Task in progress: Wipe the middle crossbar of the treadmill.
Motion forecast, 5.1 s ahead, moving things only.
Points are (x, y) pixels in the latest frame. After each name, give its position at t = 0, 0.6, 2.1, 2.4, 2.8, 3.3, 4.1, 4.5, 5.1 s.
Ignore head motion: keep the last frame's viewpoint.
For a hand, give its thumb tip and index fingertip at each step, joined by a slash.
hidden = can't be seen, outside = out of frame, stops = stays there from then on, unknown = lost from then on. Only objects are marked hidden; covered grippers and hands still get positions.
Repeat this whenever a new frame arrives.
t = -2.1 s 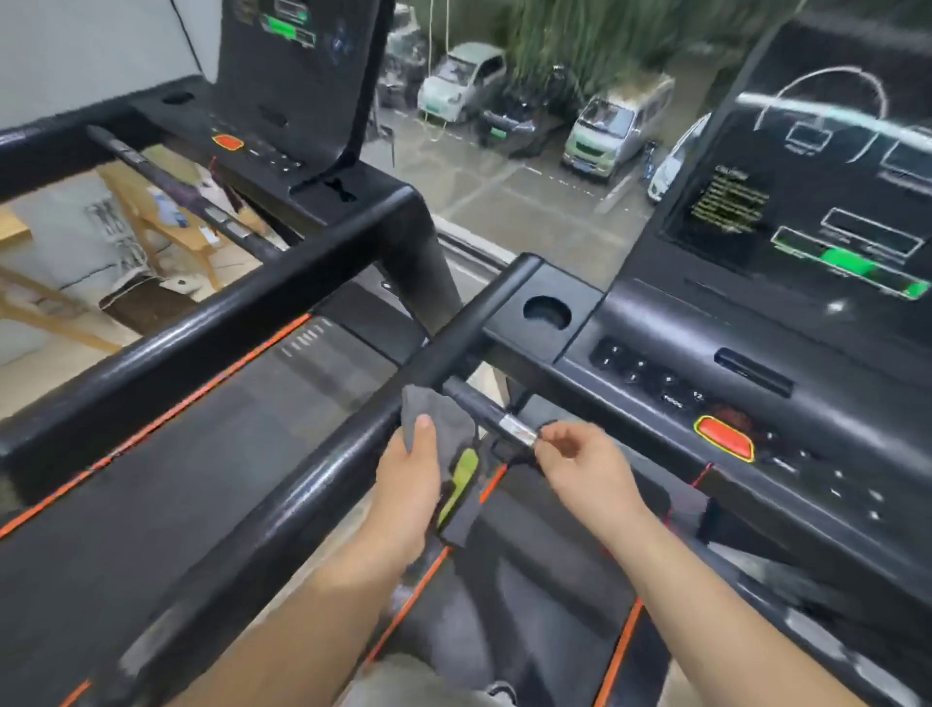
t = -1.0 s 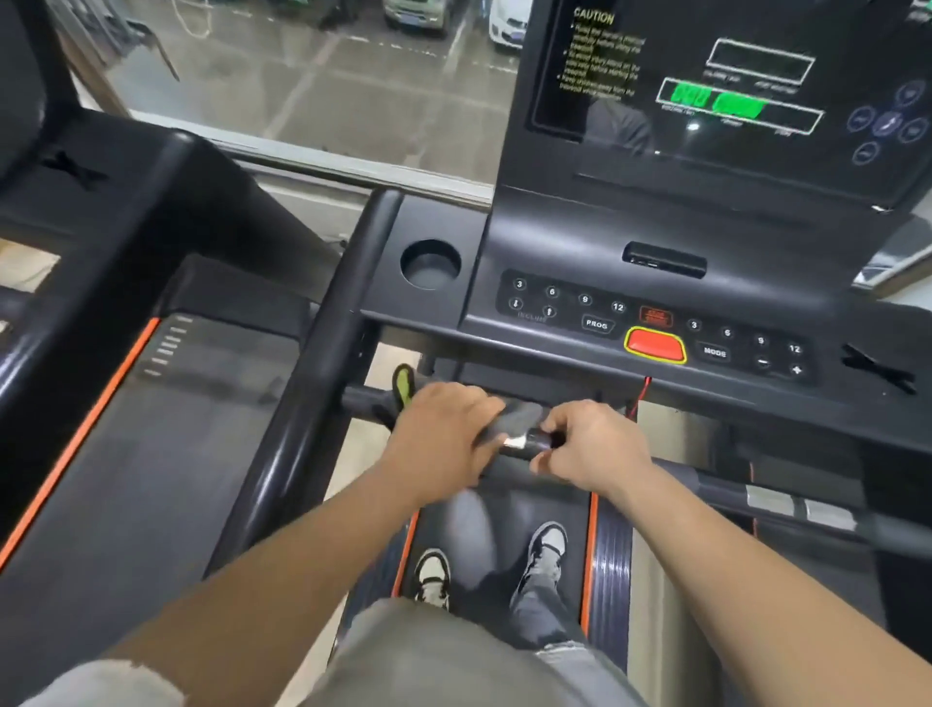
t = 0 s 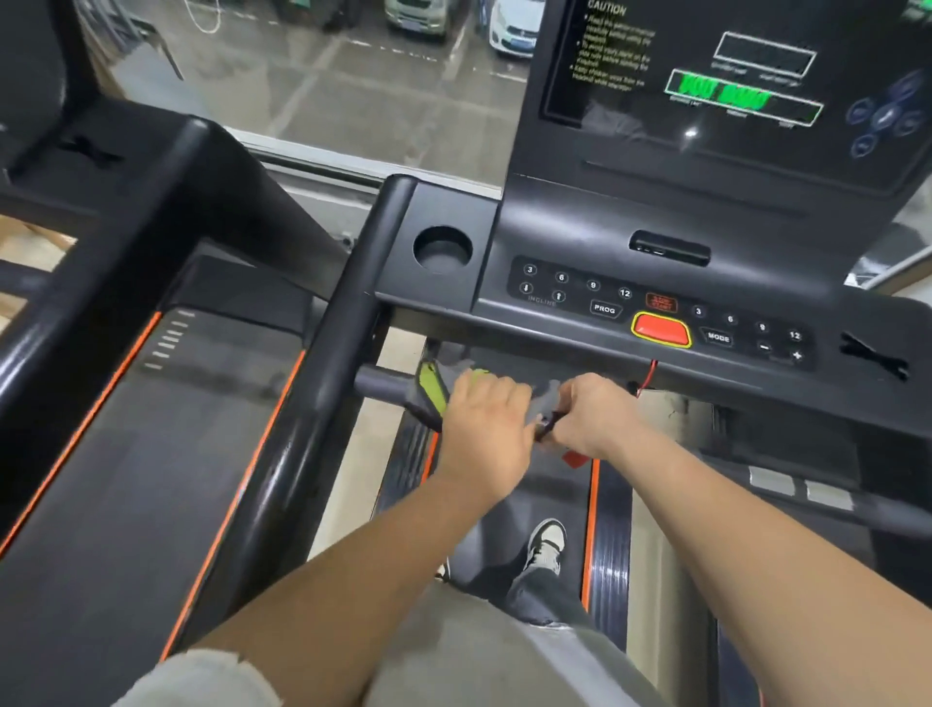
gray and green cleaning cloth: (466, 386) (481, 385) (429, 384) (434, 377) (425, 381) (406, 491) (449, 421) (370, 326) (406, 371)
left hand: (526, 414)/(508, 407) (513, 436)/(517, 407) (459, 361)/(444, 371) (462, 434)/(464, 401) (488, 372)/(468, 381) (367, 451)/(404, 463) (424, 412)/(444, 387) (337, 289)/(363, 288) (471, 365)/(455, 375)
right hand: (542, 446)/(555, 429) (549, 438)/(559, 426) (550, 433)/(551, 414) (546, 433)/(549, 412) (550, 436)/(547, 415) (556, 440)/(558, 426) (560, 438)/(554, 422) (561, 436)/(561, 426) (547, 434)/(546, 415)

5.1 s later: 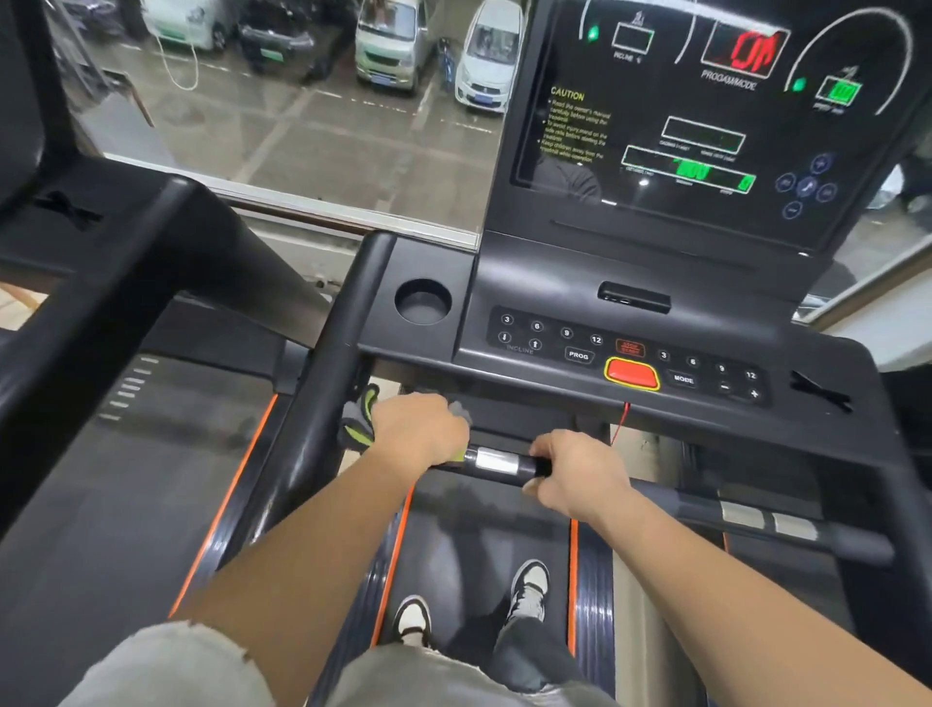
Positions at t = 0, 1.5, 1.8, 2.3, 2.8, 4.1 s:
gray and green cleaning cloth: (390, 421) (542, 461) (566, 467) (571, 464) (540, 464) (506, 555)
left hand: (455, 413)/(438, 423) (559, 515)/(560, 472) (577, 441)/(551, 451) (580, 453)/(554, 456) (565, 524)/(558, 479) (489, 534)/(480, 546)
right hand: (532, 480)/(530, 460) (621, 509)/(633, 479) (620, 504)/(637, 490) (619, 499)/(642, 493) (618, 503)/(640, 495) (623, 495)/(611, 445)

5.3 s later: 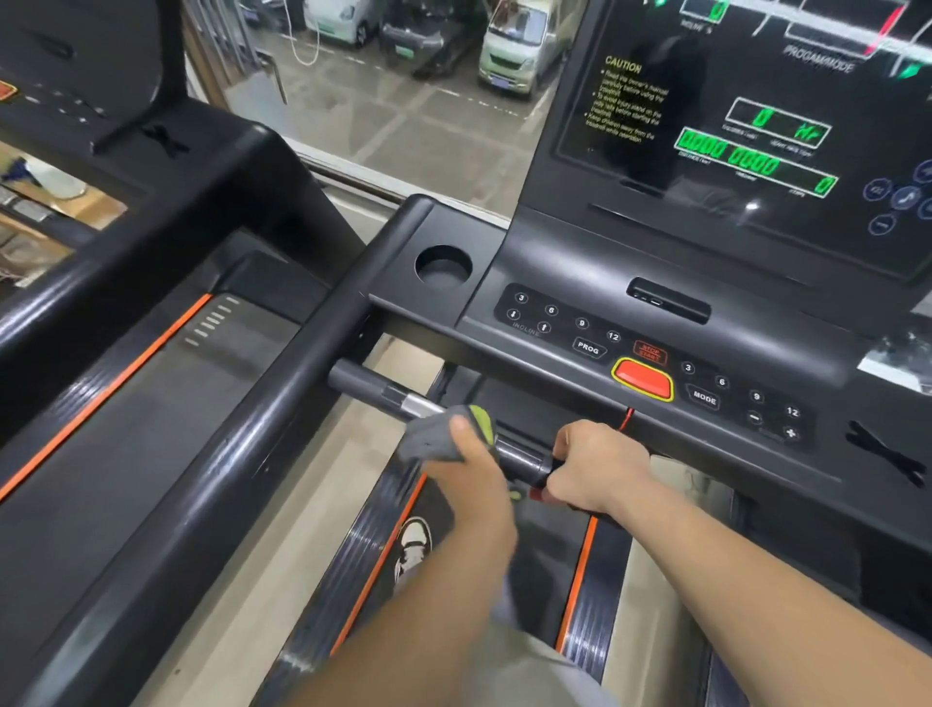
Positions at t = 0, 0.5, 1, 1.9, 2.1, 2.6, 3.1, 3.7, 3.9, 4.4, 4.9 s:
gray and green cleaning cloth: (449, 436) (390, 402) (503, 518) (539, 445) (549, 458) (530, 450) (689, 482) (669, 514) (668, 513) (683, 512) (604, 587)
left hand: (461, 424)/(441, 453) (394, 381)/(372, 419) (503, 448)/(498, 474) (573, 511)/(560, 475) (573, 496)/(556, 464) (545, 475)/(536, 464) (715, 538)/(685, 488) (709, 499)/(658, 497) (685, 582)/(682, 530) (704, 531)/(666, 511) (576, 546)/(555, 563)
right hand: (558, 485)/(560, 463) (557, 500)/(562, 469) (563, 502)/(575, 442) (622, 528)/(631, 501) (624, 526)/(633, 503) (629, 547)/(644, 490) (722, 574)/(737, 556) (718, 565)/(755, 568) (733, 567)/(746, 565) (729, 573)/(756, 576) (733, 573)/(750, 556)

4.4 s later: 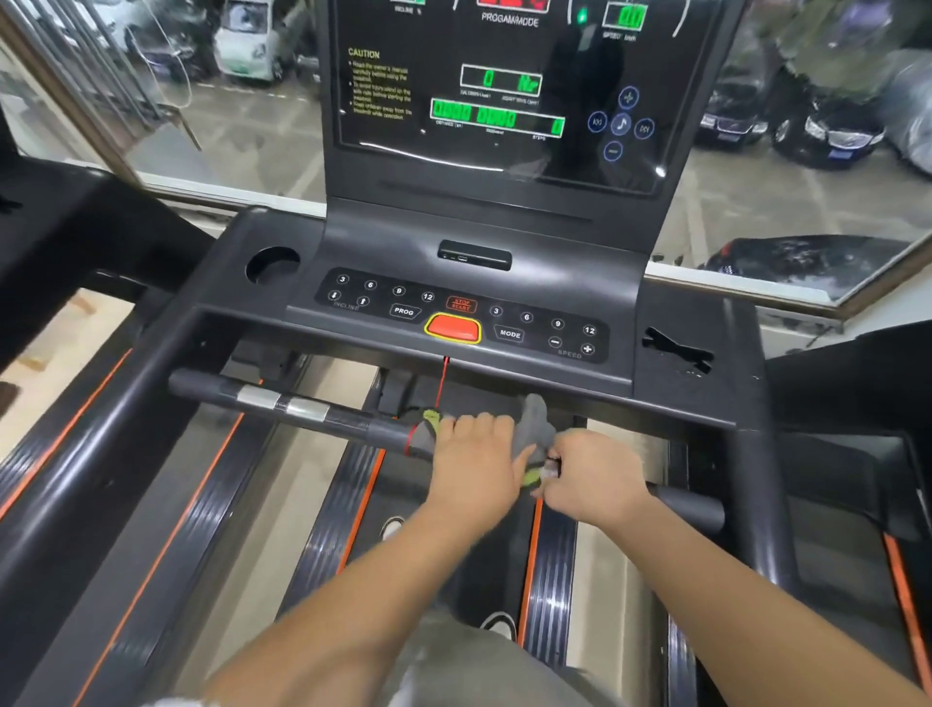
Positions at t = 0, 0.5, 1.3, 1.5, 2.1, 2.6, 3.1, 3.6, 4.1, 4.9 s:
gray and green cleaning cloth: (502, 439) (445, 521) (464, 455) (472, 489) (499, 453) (486, 446) (493, 447) (522, 444) (561, 457) (649, 488)
left hand: (517, 450)/(494, 442) (397, 487)/(414, 512) (480, 444)/(496, 437) (471, 455)/(488, 460) (550, 490)/(502, 446) (500, 516)/(503, 462) (519, 508)/(513, 467) (555, 473)/(541, 456) (598, 472)/(575, 456) (695, 512)/(685, 472)
right hand: (539, 481)/(558, 477) (542, 480)/(555, 462) (532, 481)/(556, 462) (538, 471)/(561, 462) (582, 487)/(596, 479) (584, 489)/(604, 484) (583, 492)/(605, 488) (584, 488)/(596, 483) (688, 490)/(726, 448) (739, 502)/(781, 506)

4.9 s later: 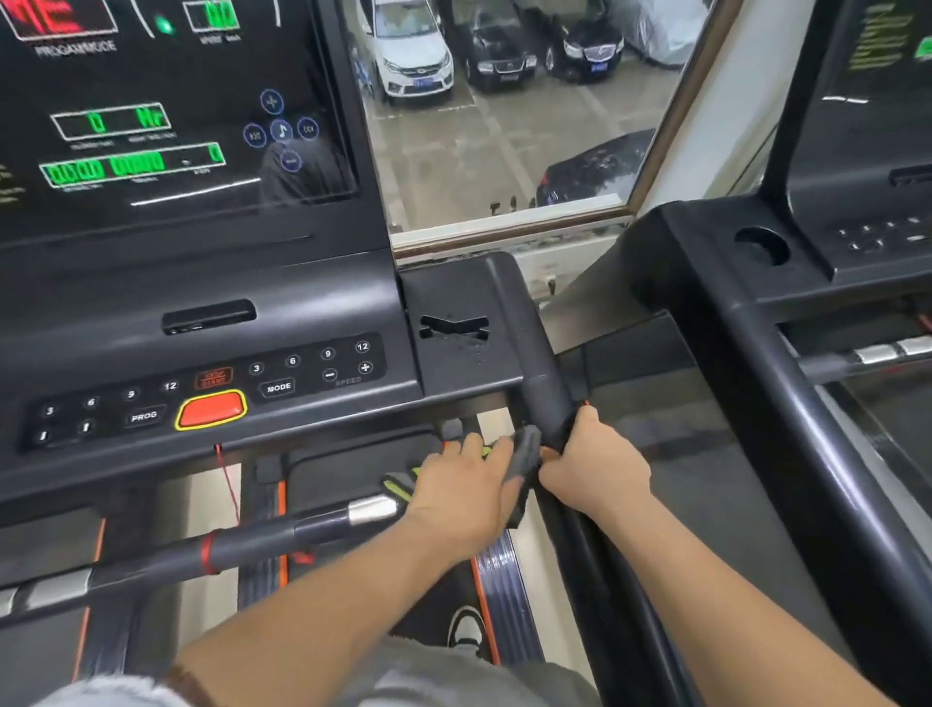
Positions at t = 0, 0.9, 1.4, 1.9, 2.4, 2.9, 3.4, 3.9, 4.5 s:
gray and green cleaning cloth: (473, 472) (463, 467) (478, 458) (501, 482) (415, 495) (417, 477) (353, 488) (332, 512) (320, 499)
left hand: (516, 476)/(500, 440) (507, 518)/(492, 473) (514, 515)/(497, 473) (487, 446)/(486, 448) (410, 526)/(413, 480) (455, 498)/(438, 478) (367, 498)/(357, 500) (314, 589)/(339, 519) (314, 550)/(306, 528)
right hand: (544, 450)/(577, 436) (548, 448)/(578, 438) (549, 448)/(577, 435) (545, 446)/(578, 431) (490, 478)/(485, 432) (486, 481)/(481, 479) (460, 489)/(462, 470) (400, 511)/(417, 501) (393, 513)/(404, 498)

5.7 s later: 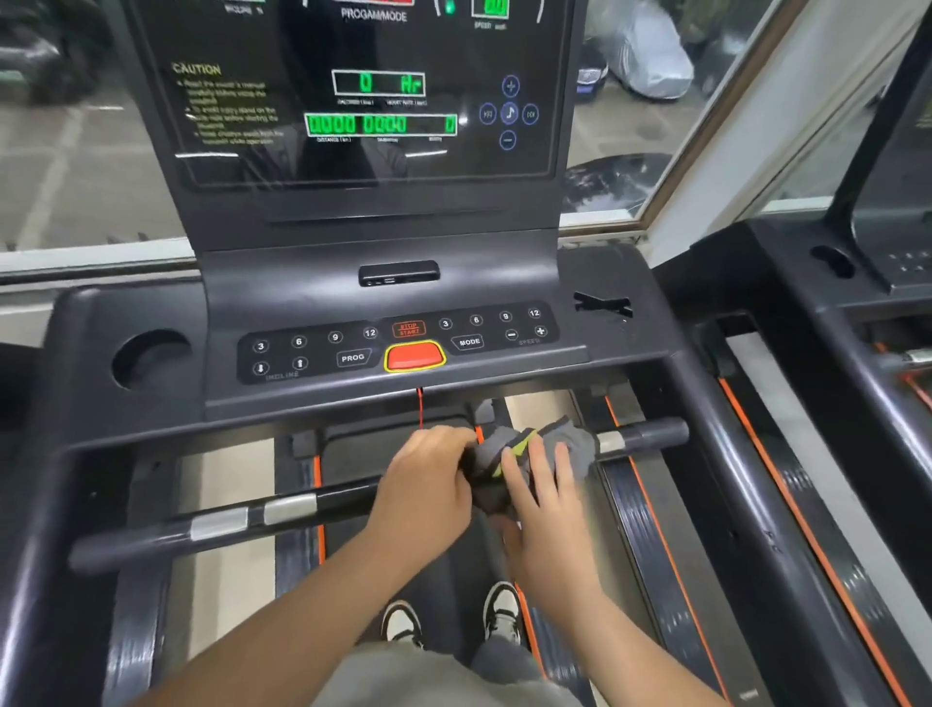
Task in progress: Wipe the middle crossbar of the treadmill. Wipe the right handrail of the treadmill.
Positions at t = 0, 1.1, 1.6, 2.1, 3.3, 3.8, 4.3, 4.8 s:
gray and green cleaning cloth: (533, 455) (506, 456) (584, 446) (610, 437) (475, 485) (361, 493) (267, 530) (213, 509)
left hand: (452, 476)/(474, 448) (405, 507)/(418, 470) (514, 486)/(533, 463) (520, 503)/(530, 483) (345, 591)/(366, 583) (276, 594)/(289, 585) (200, 674)/(218, 663) outside
right hand: (500, 524)/(506, 459) (469, 491)/(478, 452) (578, 439)/(585, 438) (575, 436)/(584, 434) (443, 515)/(456, 511) (308, 478)/(341, 479) (232, 593)/(231, 565) (88, 545)/(129, 523)

